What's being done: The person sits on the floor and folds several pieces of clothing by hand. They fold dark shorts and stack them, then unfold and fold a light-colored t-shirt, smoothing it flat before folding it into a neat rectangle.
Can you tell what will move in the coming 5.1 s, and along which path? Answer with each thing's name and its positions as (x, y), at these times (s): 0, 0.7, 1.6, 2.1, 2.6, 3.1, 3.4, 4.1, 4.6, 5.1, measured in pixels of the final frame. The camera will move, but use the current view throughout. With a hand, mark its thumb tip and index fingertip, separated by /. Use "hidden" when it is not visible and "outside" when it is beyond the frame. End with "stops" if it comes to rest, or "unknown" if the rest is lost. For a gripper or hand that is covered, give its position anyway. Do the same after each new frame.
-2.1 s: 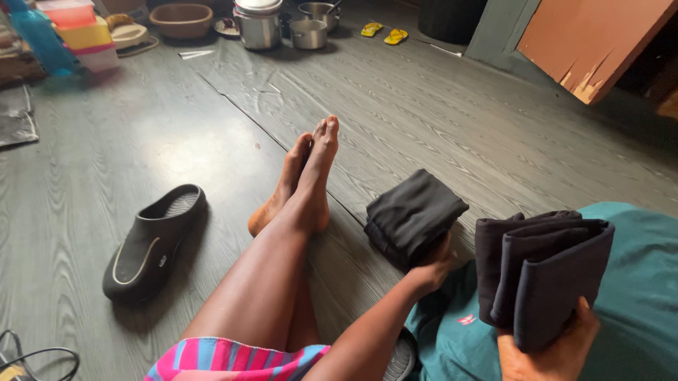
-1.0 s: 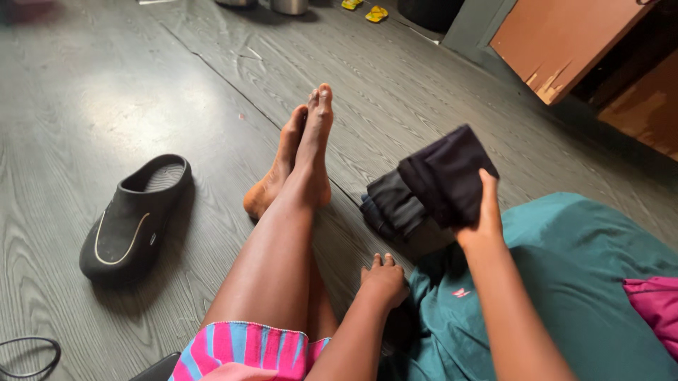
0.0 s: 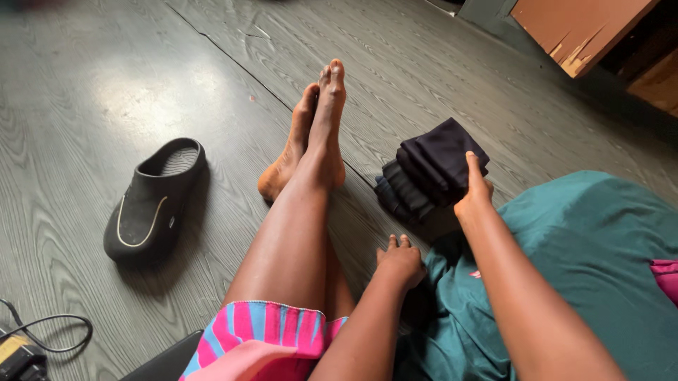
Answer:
stack of folded charcoal shorts: (403, 194) (403, 194) (403, 194) (403, 194) (403, 194) (403, 194) (403, 194) (403, 194) (403, 194) (415, 199)
left hand: (420, 269)/(414, 250) (418, 260)/(413, 249) (403, 228)/(404, 226) (406, 184)/(387, 160) (422, 168)/(397, 144) (423, 174)/(402, 147) (426, 175)/(403, 147) (429, 179)/(407, 150) (431, 182)/(408, 154) (405, 168)/(386, 156)
right hand: (469, 149)/(460, 158) (498, 154)/(451, 150) (487, 176)/(488, 184) (476, 171)/(472, 179) (476, 172)/(480, 181) (489, 168)/(475, 164) (493, 168)/(460, 158) (494, 171)/(464, 163) (498, 171)/(462, 161) (482, 184)/(439, 174)

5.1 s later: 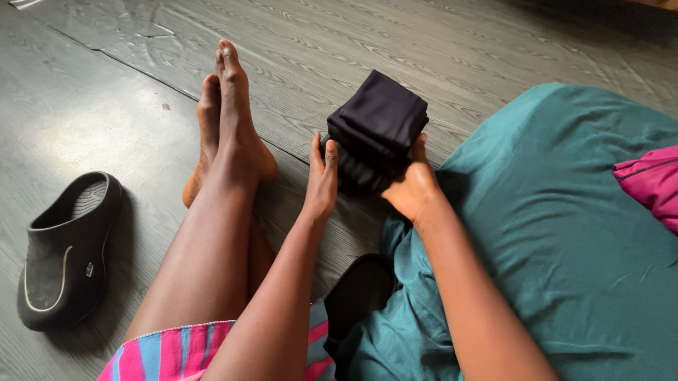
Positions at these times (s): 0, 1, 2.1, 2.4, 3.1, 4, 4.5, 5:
folded dark navy shorts bundle: (378, 116) (384, 112) (385, 109) (390, 108) (380, 107) (370, 106) (376, 103) (376, 102)
left hand: (330, 142)/(317, 132) (318, 155)/(331, 179) (345, 176)/(348, 179) (344, 181)/(338, 179) (318, 171)/(318, 165) (305, 156)/(291, 153) (328, 164)/(316, 162) (330, 167)/(337, 185)
right hand: (424, 133)/(378, 134) (434, 134)/(395, 143) (438, 141)/(409, 144) (441, 148)/(425, 158) (414, 149)/(423, 147) (426, 149)/(407, 160) (422, 155)/(411, 161) (431, 150)/(424, 151)

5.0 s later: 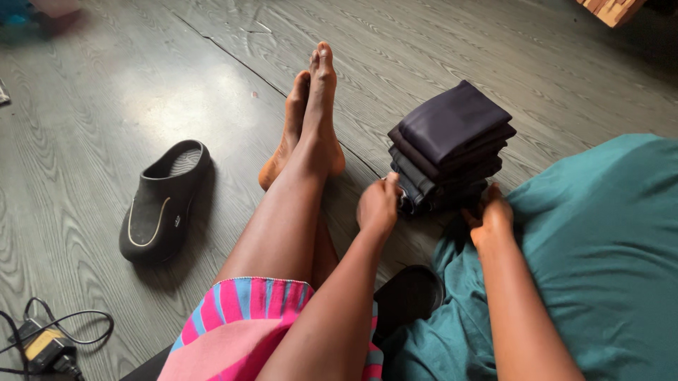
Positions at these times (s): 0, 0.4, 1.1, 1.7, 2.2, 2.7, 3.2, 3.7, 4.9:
folded dark navy shorts bundle: (452, 125) (442, 126) (436, 131) (436, 124) (438, 131) (428, 127) (447, 128) (454, 137) (466, 152)
stack of folded charcoal shorts: (440, 185) (429, 185) (417, 194) (423, 192) (431, 196) (424, 189) (434, 181) (435, 187) (428, 189)
left hand: (394, 178)/(395, 196) (375, 149)/(380, 144) (377, 160)/(382, 158) (391, 152)/(395, 144) (389, 161)/(401, 150) (391, 160)/(387, 152) (411, 166)/(409, 161) (384, 153)/(368, 144) (394, 151)/(388, 149)
right hand: (498, 184)/(488, 183) (466, 192)/(447, 190) (460, 178)/(446, 171) (463, 173)/(440, 178) (480, 188)/(467, 190) (441, 197)/(432, 197) (462, 191)/(468, 187) (479, 183)/(468, 188) (516, 174)/(476, 167)

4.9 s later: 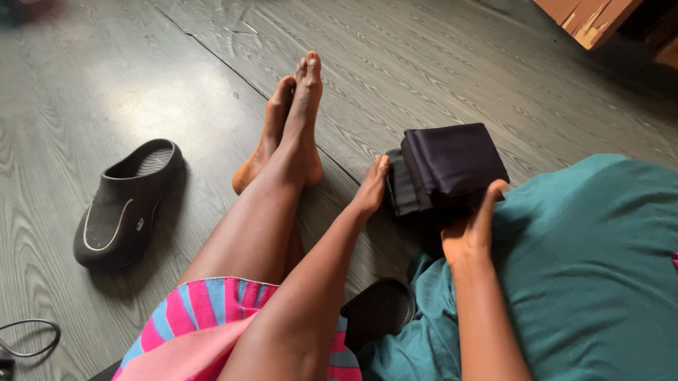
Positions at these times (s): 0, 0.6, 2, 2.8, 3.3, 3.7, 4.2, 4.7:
folded dark navy shorts bundle: (453, 161) (474, 175) (498, 181) (491, 175) (518, 223) stops
stack of folded charcoal shorts: (415, 197) (430, 212) (451, 222) (452, 236) stops
left hand: (383, 158)/(376, 155) (402, 165)/(408, 176) (430, 182)/(436, 186) (523, 246)/(539, 219) (444, 380)/(437, 301) (425, 355)/(399, 329) (413, 377)/(409, 335) outside
right hand: (502, 186)/(463, 176) (531, 185)/(488, 166) (642, 240)/(624, 229) (607, 237)/(585, 211) (524, 258)/(548, 240) outside outside outside

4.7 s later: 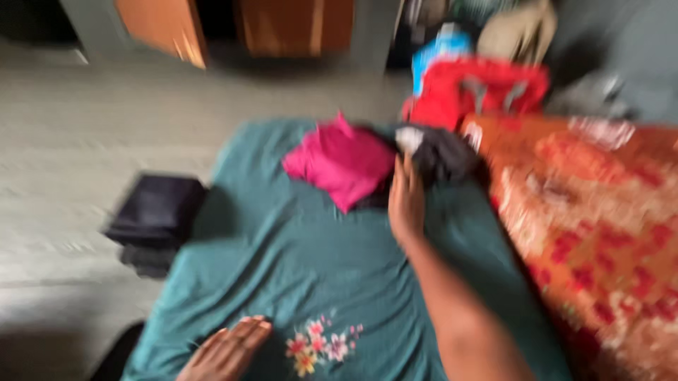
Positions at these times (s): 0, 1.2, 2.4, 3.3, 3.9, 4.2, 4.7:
light-colored t-shirt: (409, 139) (386, 197) (330, 368) outside outside outside outside
left hand: (243, 351)/(260, 319) outside/(264, 327) outside/(298, 364) outside outside outside outside
right hand: (394, 177)/(399, 158) (381, 230)/(384, 228) (382, 359)/(387, 337) (416, 360)/(414, 348) outside (427, 353)/(430, 360) outside

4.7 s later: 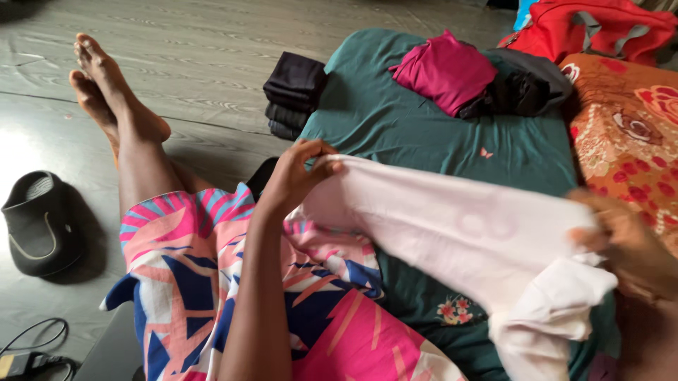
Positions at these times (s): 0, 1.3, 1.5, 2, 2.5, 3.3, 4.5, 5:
light-colored t-shirt: (466, 241) (427, 212) (427, 212) (421, 210) (414, 212) (507, 234) (446, 198) (446, 204)
left hand: (340, 168)/(331, 161) (306, 192)/(310, 178) (327, 185)/(328, 173) (340, 202)/(340, 186) (390, 235)/(406, 218) (318, 112)/(321, 96) (310, 214)/(311, 205) (317, 207)/(316, 201)
right hand: (562, 227)/(554, 220) (451, 261)/(458, 239) (418, 217)/(415, 207) (494, 214)/(502, 208) (478, 244)/(480, 235) (581, 151)/(587, 146) (530, 302)/(529, 295) (553, 307)/(559, 300)

